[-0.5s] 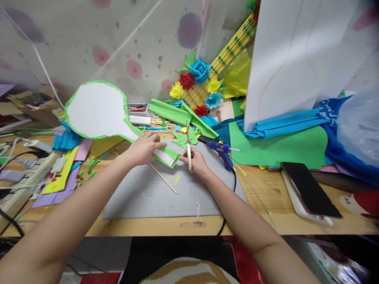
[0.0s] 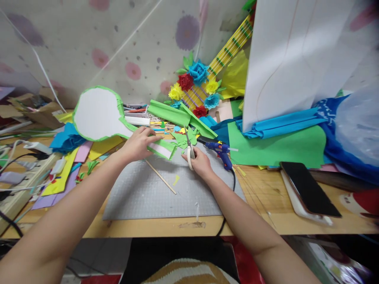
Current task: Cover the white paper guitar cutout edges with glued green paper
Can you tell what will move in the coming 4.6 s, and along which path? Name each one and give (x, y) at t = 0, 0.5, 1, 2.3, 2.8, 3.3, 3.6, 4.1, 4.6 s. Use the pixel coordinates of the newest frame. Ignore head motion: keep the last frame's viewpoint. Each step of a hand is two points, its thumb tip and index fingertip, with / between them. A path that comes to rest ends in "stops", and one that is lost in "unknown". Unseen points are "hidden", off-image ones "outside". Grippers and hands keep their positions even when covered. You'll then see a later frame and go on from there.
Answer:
white guitar cutout with green edging: (106, 119) (75, 122) (61, 151) (66, 157) (84, 119) (87, 103) (90, 102) stops
white-handled scissors: (189, 148) (184, 155) (182, 155) (182, 154) (188, 150) (189, 160) (186, 163) stops
left hand: (151, 150)/(162, 139) (145, 133)/(148, 116) (149, 140)/(152, 125) (153, 140)/(153, 125) (154, 147)/(161, 131) (146, 140)/(157, 127) (147, 140)/(158, 127) (148, 141)/(159, 128) (145, 140)/(158, 128)
right hand: (184, 156)/(189, 156) (180, 160)/(188, 162) (175, 156)/(182, 165) (174, 154)/(181, 164) (182, 152)/(187, 156) (186, 168)/(194, 169) (182, 171)/(188, 172) (183, 171)/(190, 172) (184, 167)/(190, 168)

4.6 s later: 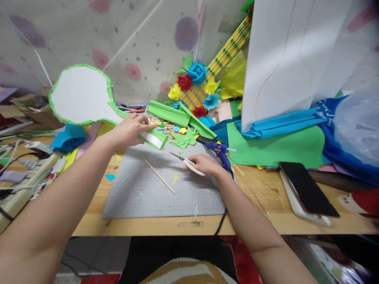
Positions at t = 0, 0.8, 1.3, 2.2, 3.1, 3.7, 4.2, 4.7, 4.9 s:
white guitar cutout with green edging: (91, 101) (129, 81) (85, 105) (86, 103) (88, 104) (90, 103) (103, 115) (111, 121) (114, 120)
white-handled scissors: (186, 162) (189, 150) (181, 157) (181, 159) (182, 159) (182, 159) (184, 157) stops
left hand: (144, 139)/(157, 128) (156, 145)/(171, 145) (135, 146)/(150, 136) (134, 144)/(150, 135) (135, 145)/(150, 136) (136, 145)/(152, 136) (138, 146)/(151, 136) (140, 148)/(153, 136) (142, 148)/(155, 136)
right hand: (182, 167)/(189, 168) (190, 155)/(193, 151) (181, 162)/(187, 161) (180, 163)/(188, 163) (181, 163)/(187, 163) (181, 163)/(188, 162) (181, 163)/(189, 161) (180, 163)/(188, 161) (178, 163)/(186, 161)

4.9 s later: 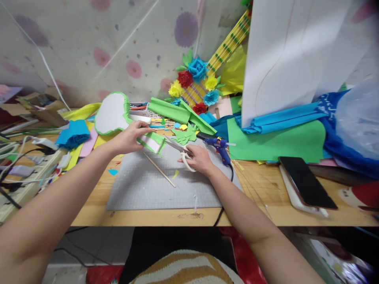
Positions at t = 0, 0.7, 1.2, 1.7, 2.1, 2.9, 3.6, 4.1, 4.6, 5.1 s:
white guitar cutout with green edging: (115, 116) (123, 113) (121, 112) (136, 70) (169, 85) (167, 94) (165, 99) (158, 102) (158, 101) (149, 105)
white-handled scissors: (184, 151) (181, 152) (184, 149) (188, 146) (191, 149) (185, 156) stops
left hand: (143, 144)/(155, 132) (145, 143)/(157, 132) (143, 141)/(157, 131) (161, 138)/(176, 140) (178, 149)/(183, 149) (162, 151)/(173, 143) (158, 161)/(165, 154) (160, 154)/(161, 152) (163, 161)/(168, 155) (167, 163)/(171, 159)
right hand: (178, 158)/(186, 156) (174, 157)/(182, 155) (177, 151)/(184, 152) (192, 151)/(193, 146) (179, 151)/(184, 147) (179, 152)/(181, 149) (183, 158)/(174, 152) (179, 162)/(172, 155) (173, 161)/(171, 153) (173, 163)/(173, 158)

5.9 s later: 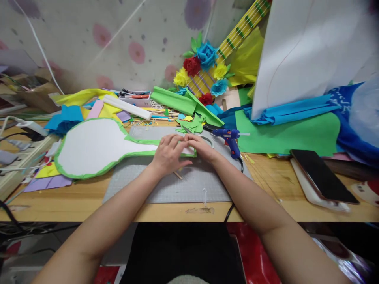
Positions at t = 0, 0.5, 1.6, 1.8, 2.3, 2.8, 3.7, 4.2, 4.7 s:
white guitar cutout with green edging: (102, 147) (91, 144) (86, 147) (85, 146) (86, 146) (87, 141) stops
blue hot glue gun: (229, 136) (229, 136) (229, 136) (230, 136) (205, 127) (204, 131) stops
left hand: (191, 161)/(186, 146) (178, 148)/(175, 133) (177, 142)/(172, 130) (177, 143)/(173, 131) (176, 145)/(173, 133) (176, 146)/(173, 133) stops
right hand: (185, 143)/(186, 145) (182, 138)/(183, 133) (224, 157)/(236, 162) (226, 149)/(231, 147) (198, 133)/(202, 137) (195, 134)/(202, 142) (194, 135)/(203, 143) (194, 137)/(203, 143) (194, 139)/(203, 144)

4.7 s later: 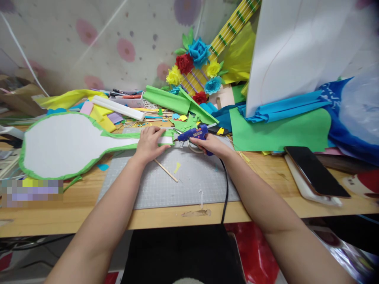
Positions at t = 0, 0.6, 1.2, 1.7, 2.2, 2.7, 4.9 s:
white guitar cutout with green edging: (75, 145) (73, 145) (68, 145) (77, 144) (77, 144) (76, 144) (86, 138)
blue hot glue gun: (197, 134) (199, 134) (200, 129) (223, 129) (225, 132) stops
left hand: (170, 145)/(167, 131) (169, 145)/(166, 131) (168, 145)/(165, 131) (171, 149)/(170, 134) (172, 149)/(170, 134) (172, 147)/(168, 132) (177, 150)/(176, 134)
right hand: (189, 140)/(198, 144) (193, 139)/(203, 146) (190, 142)/(194, 138) (213, 135)/(216, 133) (217, 140)/(221, 139) (222, 154)/(231, 153) (182, 135)/(187, 127)

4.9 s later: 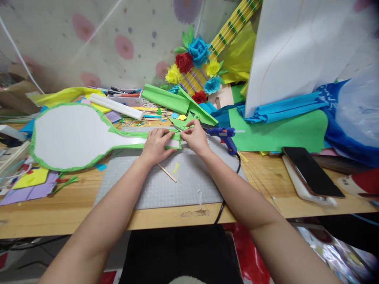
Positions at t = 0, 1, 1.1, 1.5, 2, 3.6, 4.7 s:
white guitar cutout with green edging: (83, 137) (72, 138) (73, 138) (74, 138) (69, 142) (61, 143) (60, 145)
left hand: (176, 149)/(175, 134) (174, 145)/(172, 130) (174, 146)/(172, 130) (175, 146)/(172, 131) (172, 145)/(170, 129) (169, 141)/(166, 127) (169, 141)/(166, 127)
right hand: (182, 134)/(186, 126) (180, 142)/(178, 130) unknown

